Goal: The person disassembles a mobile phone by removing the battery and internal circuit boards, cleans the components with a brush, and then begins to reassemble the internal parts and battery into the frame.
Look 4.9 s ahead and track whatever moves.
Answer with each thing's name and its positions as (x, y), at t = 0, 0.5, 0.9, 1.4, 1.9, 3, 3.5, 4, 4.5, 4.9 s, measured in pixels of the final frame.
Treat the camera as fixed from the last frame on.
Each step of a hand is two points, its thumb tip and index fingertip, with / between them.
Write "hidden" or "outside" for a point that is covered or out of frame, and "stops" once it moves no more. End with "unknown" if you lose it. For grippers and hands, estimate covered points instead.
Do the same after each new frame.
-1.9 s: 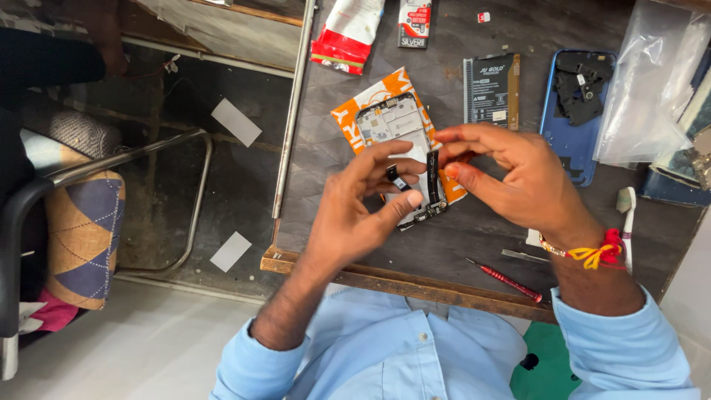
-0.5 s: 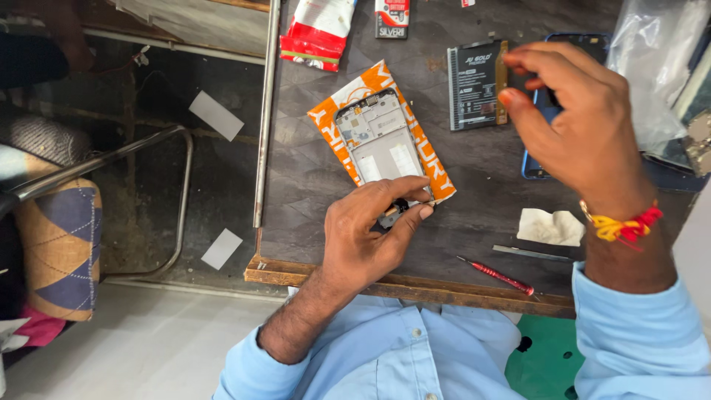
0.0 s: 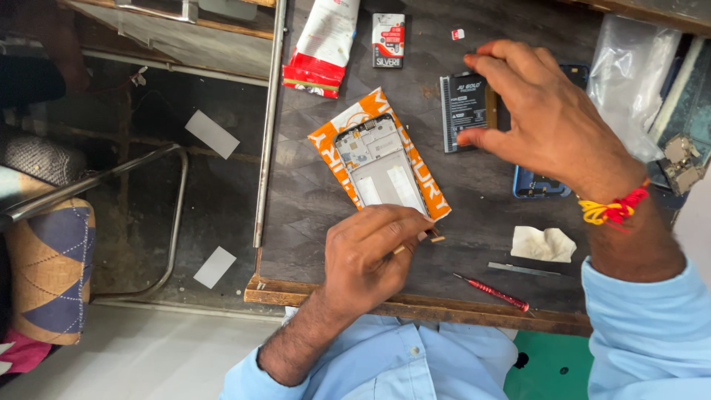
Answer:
black phone battery: (468, 111) (469, 109) (472, 114) (471, 127) (385, 184) (376, 189) (382, 186) (380, 187) (390, 196) (390, 196)
opened phone frame with screen: (383, 176) (377, 163) (378, 167) (374, 170) (372, 167) (369, 173) (372, 173) (373, 176) (378, 178) (387, 179)
left hand: (414, 235)/(425, 223) (408, 245)/(429, 224) (411, 245)/(434, 224) (415, 249)/(434, 230) (419, 254)/(436, 233) (415, 253)/(431, 225) (421, 242)/(424, 215) (417, 234)/(413, 200) (380, 212)/(350, 159) (372, 204)/(349, 148)
right hand: (466, 142)/(475, 58) (470, 160)/(463, 58) (468, 157)/(467, 72) (477, 112)/(470, 101) (387, 167)/(377, 159) (392, 196)/(363, 155) (416, 194)/(400, 158) (431, 199)/(407, 175) (442, 228)/(442, 200) (439, 240)/(439, 211)

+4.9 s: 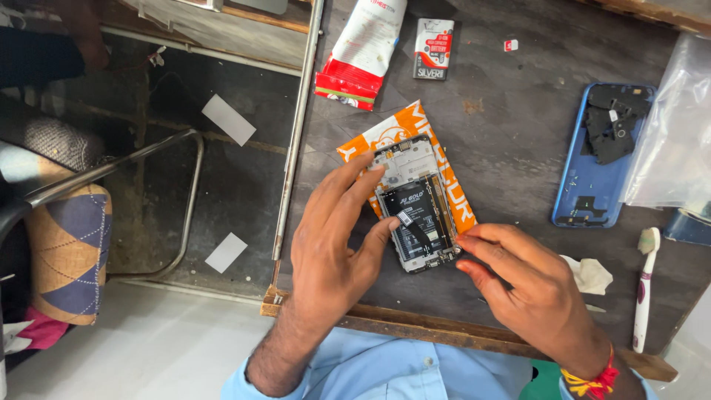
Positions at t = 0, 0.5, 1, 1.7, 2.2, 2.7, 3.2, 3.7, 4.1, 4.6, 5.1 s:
black phone battery: (418, 219) (422, 221) (425, 221) (457, 248) (457, 248) (457, 248) (449, 248) (446, 243) stops
opened phone frame with screen: (416, 203) (421, 209) (422, 207) (454, 240) (454, 232) (459, 232) (447, 235) (444, 232) stops
left hand: (395, 225)/(378, 168) (407, 258)/(389, 157) (418, 259)/(382, 151) (426, 279)/(420, 159) (426, 279)/(417, 158) (429, 269)/(424, 180) (435, 286)/(416, 204) (433, 283)/(419, 205) (431, 282)/(420, 209) (431, 282)/(418, 205) (441, 293)/(403, 212)
right hand: (462, 267)/(465, 238) (441, 216)/(434, 152) (447, 226)/(443, 162) (479, 291)/(504, 224) (484, 286)/(508, 223) (492, 279)/(514, 220) (498, 241)/(471, 187) (491, 243)/(459, 186) (496, 231)/(468, 178) (448, 223)/(444, 193) (499, 239)/(496, 211)

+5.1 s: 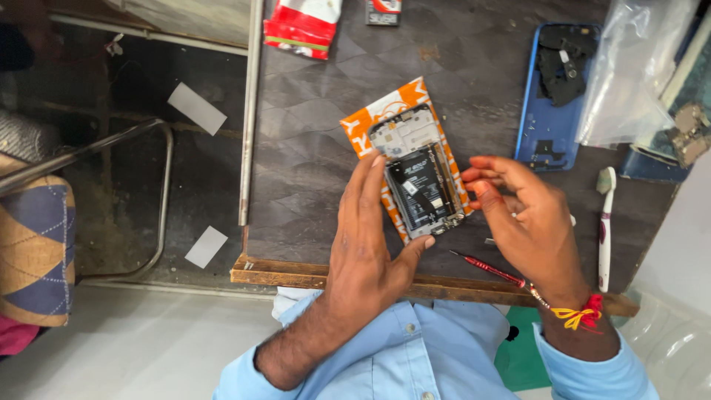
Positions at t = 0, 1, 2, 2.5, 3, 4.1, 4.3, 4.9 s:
black phone battery: (422, 188) (427, 192) (427, 191) (427, 200) (425, 206) hidden hidden hidden
opened phone frame with screen: (417, 172) (426, 177) (426, 174) (430, 183) (423, 187) (435, 181) (461, 168) (452, 174)
left hand: (426, 243)/(378, 159) (425, 250)/(385, 170) (424, 250)/(392, 163) (426, 250)/(395, 167) (346, 156)/(404, 133) (434, 167)/(439, 130) (497, 190)/(450, 121) (496, 187)/(431, 115)
right hand: (479, 185)/(475, 159) (475, 199)/(465, 181) (476, 229)/(471, 204) (459, 241)/(449, 216) (467, 239)/(451, 214) (494, 211)/(463, 150) (479, 208)/(447, 154) (462, 198)/(452, 143)

